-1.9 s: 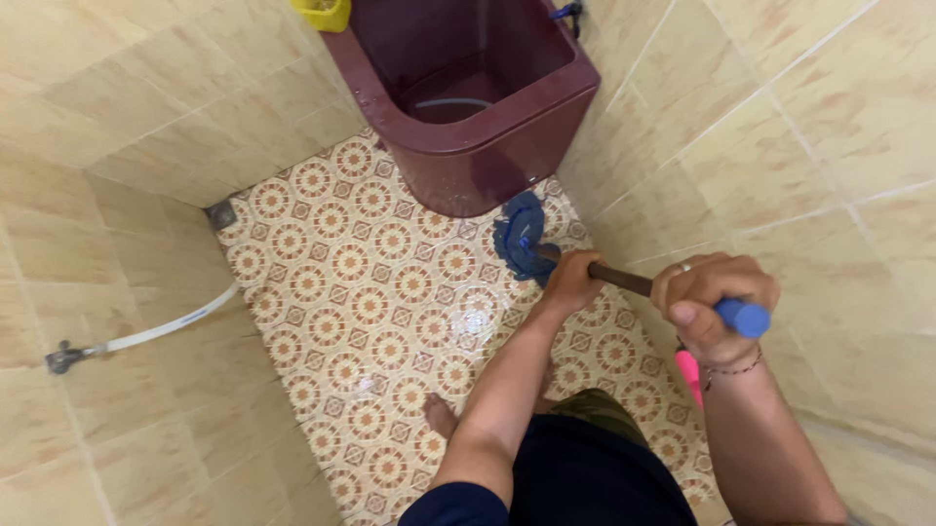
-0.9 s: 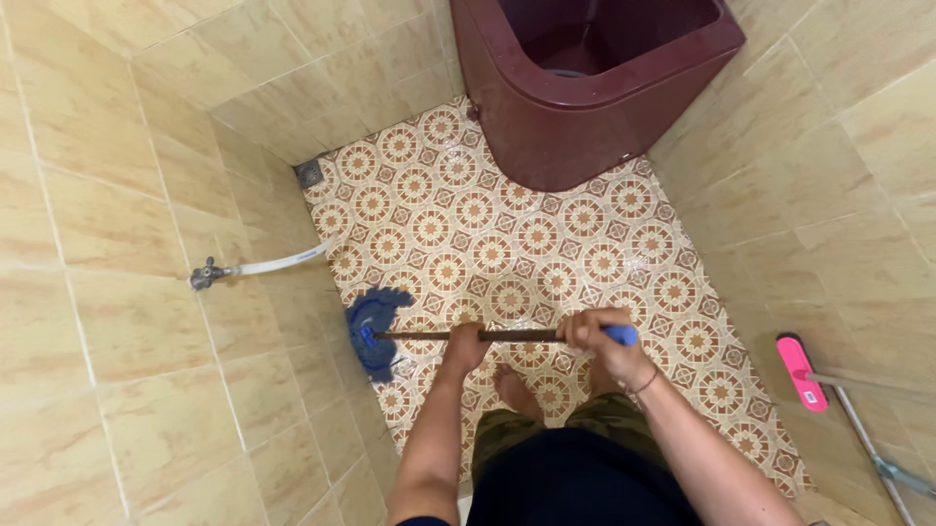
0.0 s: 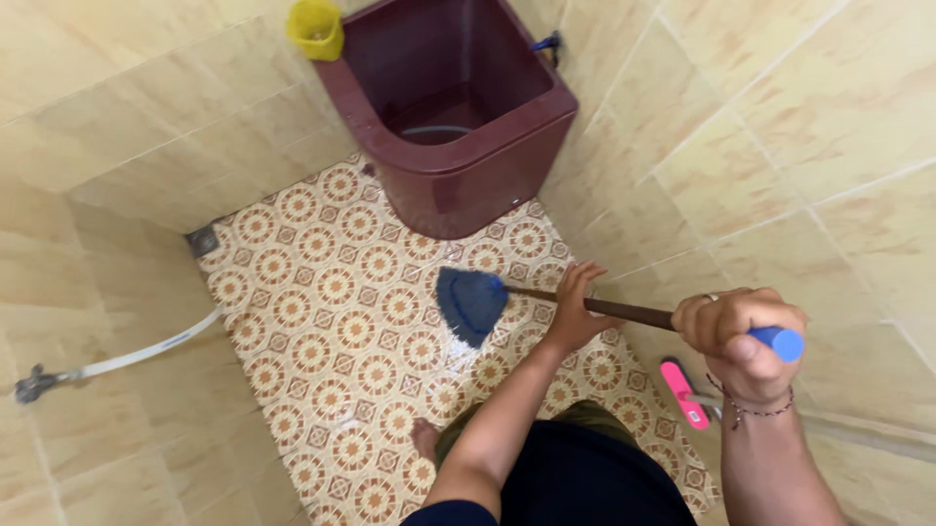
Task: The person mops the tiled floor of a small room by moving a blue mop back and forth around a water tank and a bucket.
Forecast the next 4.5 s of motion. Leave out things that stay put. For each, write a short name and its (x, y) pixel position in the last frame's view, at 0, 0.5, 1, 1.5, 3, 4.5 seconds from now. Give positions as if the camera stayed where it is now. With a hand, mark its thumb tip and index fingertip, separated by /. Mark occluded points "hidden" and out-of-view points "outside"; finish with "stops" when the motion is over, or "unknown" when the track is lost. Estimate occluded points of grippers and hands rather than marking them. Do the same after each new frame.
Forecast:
blue mop with brown handle: (600, 305) (634, 278) (548, 278) (409, 313) (439, 194) (308, 257)
left hand: (621, 323)/(602, 272) (638, 306)/(627, 280) (559, 301)/(547, 284) (429, 321)/(422, 318) (475, 217)/(466, 211) (344, 273)/(334, 266)
right hand: (742, 342)/(740, 357) (700, 315)/(709, 326) (664, 275)/(668, 293) (495, 274)/(505, 296) (472, 137)/(497, 160) (337, 200)/(353, 229)

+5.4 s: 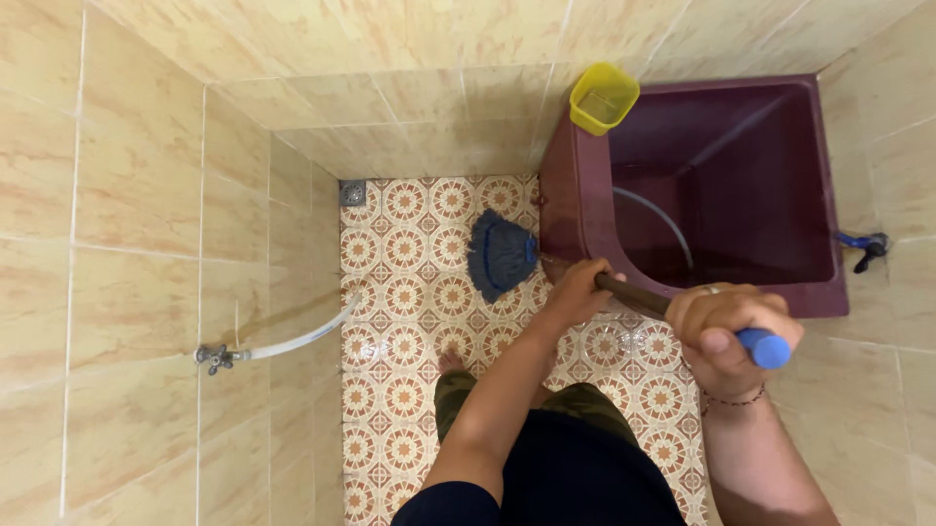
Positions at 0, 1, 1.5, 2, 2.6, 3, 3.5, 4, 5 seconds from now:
blue mop with brown handle: (613, 286) (464, 244) (461, 252) (551, 242) (573, 266) (557, 290) (443, 359) (406, 404) (727, 500)
left hand: (616, 287)/(609, 277) (465, 262)/(461, 258) (462, 270)/(457, 267) (552, 256)/(548, 251) (578, 255)/(567, 257) (557, 281)/(546, 284) (452, 340)/(448, 336) (416, 377)/(414, 377) (694, 460)/(683, 460)
right hand: (712, 332)/(714, 346) (551, 256)/(545, 278) (557, 279)/(555, 308) (613, 293)/(627, 324) (591, 350)/(622, 362) (638, 340)/(651, 355) (490, 400)/(509, 409) (452, 443)/(472, 458) outside

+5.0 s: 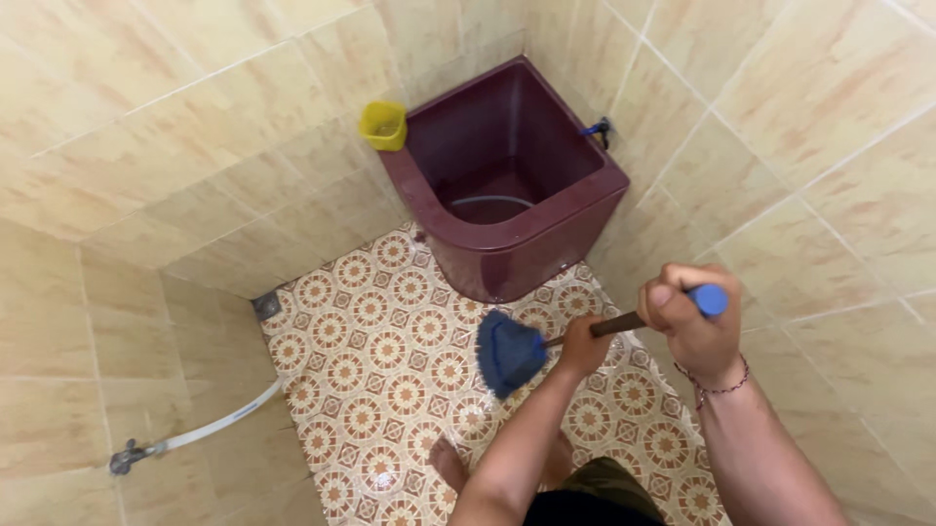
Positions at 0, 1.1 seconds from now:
blue mop with brown handle: (604, 327) (529, 382)
left hand: (613, 332)/(607, 338) (544, 374)/(539, 367)
right hand: (662, 288)/(685, 320) (554, 377)/(573, 389)

